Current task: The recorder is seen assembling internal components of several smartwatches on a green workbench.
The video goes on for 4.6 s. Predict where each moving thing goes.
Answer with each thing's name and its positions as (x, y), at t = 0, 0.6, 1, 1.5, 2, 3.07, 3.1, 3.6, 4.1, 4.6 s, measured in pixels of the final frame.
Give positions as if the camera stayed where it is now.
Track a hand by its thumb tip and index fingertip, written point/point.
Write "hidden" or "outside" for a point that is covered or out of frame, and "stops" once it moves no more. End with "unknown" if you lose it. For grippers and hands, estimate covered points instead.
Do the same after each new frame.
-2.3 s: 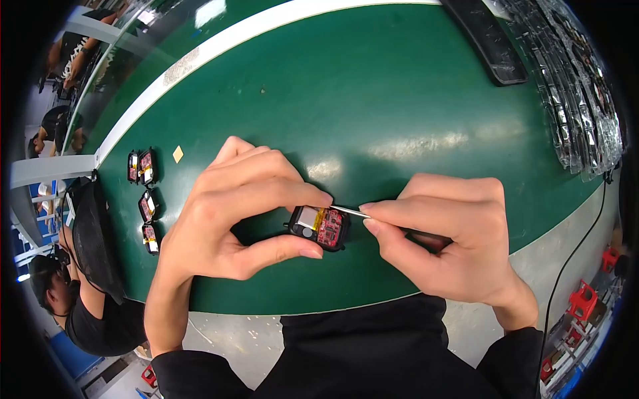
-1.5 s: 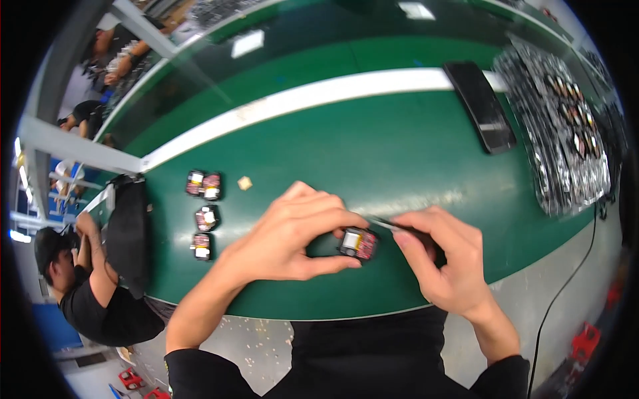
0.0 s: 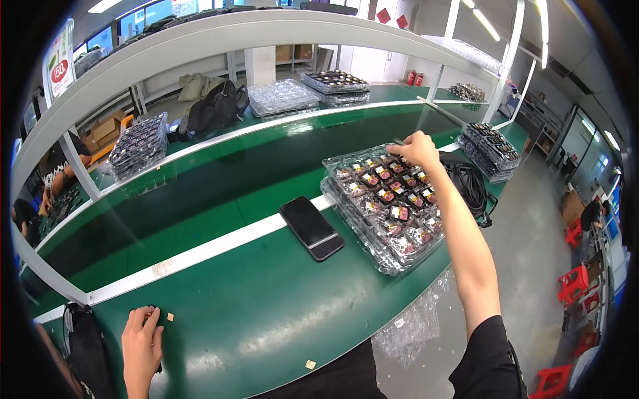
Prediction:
metal tweezers: (401, 143) (296, 324) (279, 325) (276, 338) (273, 339) (270, 340) (269, 341) (270, 342) (270, 345) (308, 317)
open black smartwatch case: hidden (237, 326) (236, 332) (247, 344) stops
left hand: (159, 331)/(156, 313) (240, 345)/(239, 322) (240, 353)/(230, 312) (250, 363)/(244, 332) (248, 366)/(242, 333) (244, 368)/(238, 337) (244, 368)/(238, 337) (247, 367)/(241, 342) (243, 366)/(238, 340) (247, 360)/(241, 334)
right hand: (390, 151)/(405, 149) (300, 330)/(288, 317) (275, 329)/(270, 320) (275, 340)/(270, 336) (273, 341)/(267, 335) (273, 342)/(265, 336) (273, 342)/(266, 337) (273, 345)/(265, 339) (275, 347)/(268, 341) (305, 319)/(301, 309)

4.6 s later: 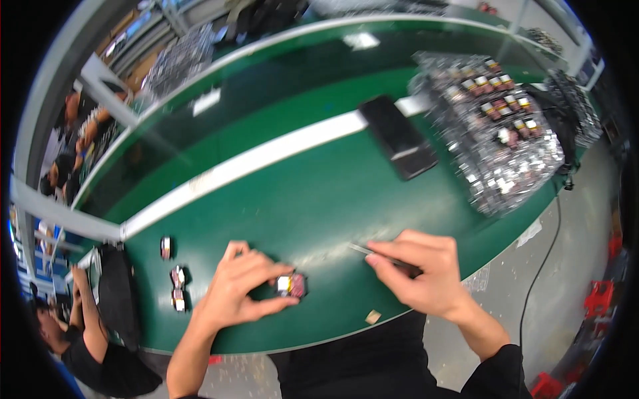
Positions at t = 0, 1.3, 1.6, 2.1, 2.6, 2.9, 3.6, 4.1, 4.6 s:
metal tweezers: (379, 256) (389, 237) (395, 242) (404, 235) (402, 241) (380, 256) (356, 272) (339, 277) (335, 274)
open black smartwatch case: (167, 247) (167, 247) (167, 247) (223, 219) (307, 266) (309, 269) (301, 281) stops
left hand: (292, 302)/(289, 270) (373, 76)/(391, 61) (191, 252)/(174, 216) (231, 238)/(220, 205) (314, 284)/(308, 240) (315, 294)/(312, 243) (308, 307)/(302, 265) (312, 308)/(302, 264) (311, 306)/(300, 260)
right hand: (375, 258)/(372, 245) (384, 238)/(381, 229) (390, 243)/(391, 233) (400, 239)/(399, 231) (392, 243)/(391, 233) (372, 259)/(367, 247) (352, 273)/(346, 262) (341, 280)/(336, 271) (340, 277)/(334, 263)

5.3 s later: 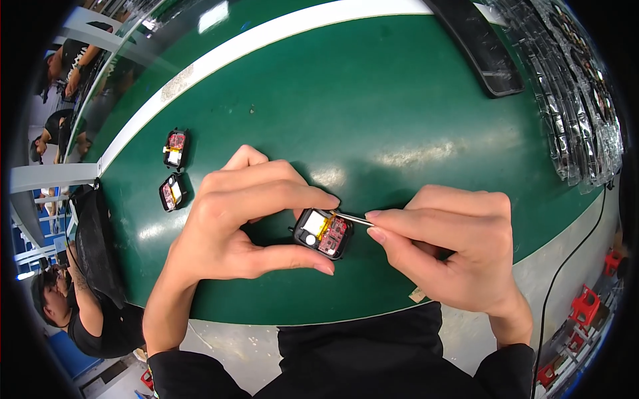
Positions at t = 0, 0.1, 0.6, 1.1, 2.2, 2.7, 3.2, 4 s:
metal tweezers: (383, 226) (383, 227) (385, 230) (389, 231) (383, 238) (390, 239) (395, 238) hidden
open black smartwatch case: (323, 232) (323, 232) (325, 237) (325, 236) (325, 238) (327, 235) (328, 232) (338, 238)
left hand: (322, 277)/(324, 201) (322, 278)/(324, 202) (327, 281)/(326, 210) (325, 280)/(324, 211) (327, 274)/(327, 215) (329, 270)/(331, 211) (330, 261)/(337, 209) (263, 215)/(260, 156)
right hand: (386, 230)/(373, 217) (386, 231)/(373, 218) (390, 232)/(385, 224) (388, 233)/(378, 220) (379, 242)/(377, 232) (384, 238)/(381, 229) (389, 242)/(388, 232) (340, 250)/(357, 216)

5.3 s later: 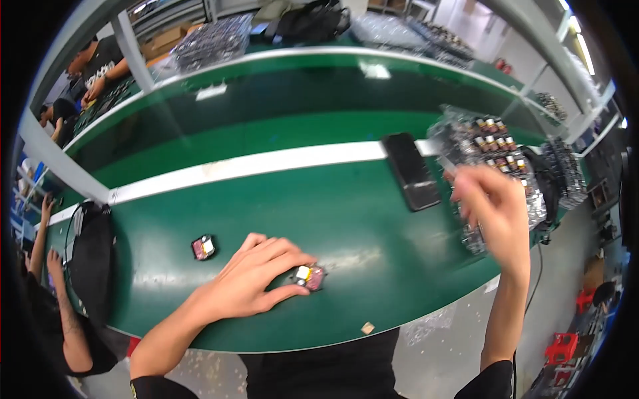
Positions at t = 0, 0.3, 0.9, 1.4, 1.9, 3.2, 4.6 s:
metal tweezers: (459, 182) (358, 277) (347, 279) (343, 279) (345, 282) (347, 285) (376, 261)
open black smartwatch case: (309, 277) (314, 278) (312, 280) (314, 277) (309, 284) (306, 284) (442, 156)
left hand: (306, 294)/(315, 261) (309, 302)/(318, 265) (307, 304)/(316, 264) (310, 299)/(312, 263) (298, 308)/(309, 268) (302, 306)/(305, 272) (442, 181)/(441, 150)
right hand: (459, 183)/(449, 180) (354, 281)/(352, 271) (341, 281)/(339, 273) (343, 281)/(340, 270) (344, 285)/(339, 276) (343, 287)/(339, 278) (371, 260)/(369, 251)

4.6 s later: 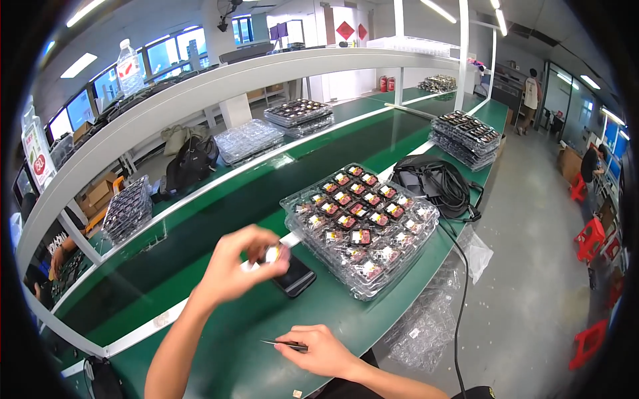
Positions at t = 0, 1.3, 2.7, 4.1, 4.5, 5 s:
metal tweezers: (286, 344) (282, 348) (259, 360) (253, 366) (258, 369) (258, 371)
left hand: (285, 270)/(276, 247) (186, 370)/(177, 350) (239, 381)/(226, 356) (243, 388)/(229, 362) (239, 395)/(231, 366) (242, 396)/(233, 369)
right hand: (279, 346)/(276, 339) (274, 351)/(277, 348) (256, 363)/(252, 357) (258, 367)/(246, 361) (258, 368)/(251, 365) (258, 371)/(252, 367)

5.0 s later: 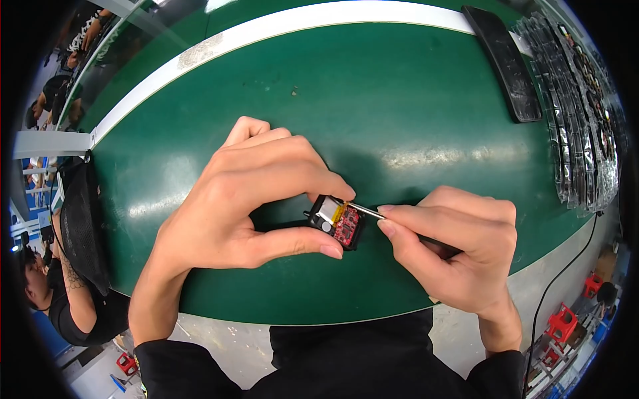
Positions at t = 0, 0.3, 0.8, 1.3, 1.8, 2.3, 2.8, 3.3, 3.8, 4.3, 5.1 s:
metal tweezers: (397, 223) (396, 223) (422, 219) (422, 165) (419, 127) (430, 138) (409, 159) (380, 167) (389, 173) (410, 180) (426, 175)
open black smartwatch case: (336, 221) (335, 221) (353, 214) (352, 188) (354, 159) (348, 154) (337, 83) (541, 15) (547, 20) hidden hidden
open black smartwatch case: hidden hidden hidden hidden hidden hidden hidden hidden hidden (100, 113) (331, 184)
left hand: (327, 264)/(333, 193) (328, 259)/(332, 197) (357, 253)/(357, 204) (357, 220)/(351, 177) (367, 189)/(356, 149) (369, 179)/(355, 136) (343, 121)/(338, 64) (545, 29)/(541, 6) (557, 48)/outside (151, 57)/(139, 52) (330, 213)/(361, 129)
right hand: (391, 220)/(390, 212) (394, 225)/(392, 212) (413, 219)/(415, 208) (416, 168)/(415, 162) (426, 136)/(427, 138) (443, 142)/(440, 139) (417, 163)/(417, 162) (385, 174)/(387, 169) (392, 182)/(397, 170) (408, 178)/(410, 179) (425, 178)/(426, 174)

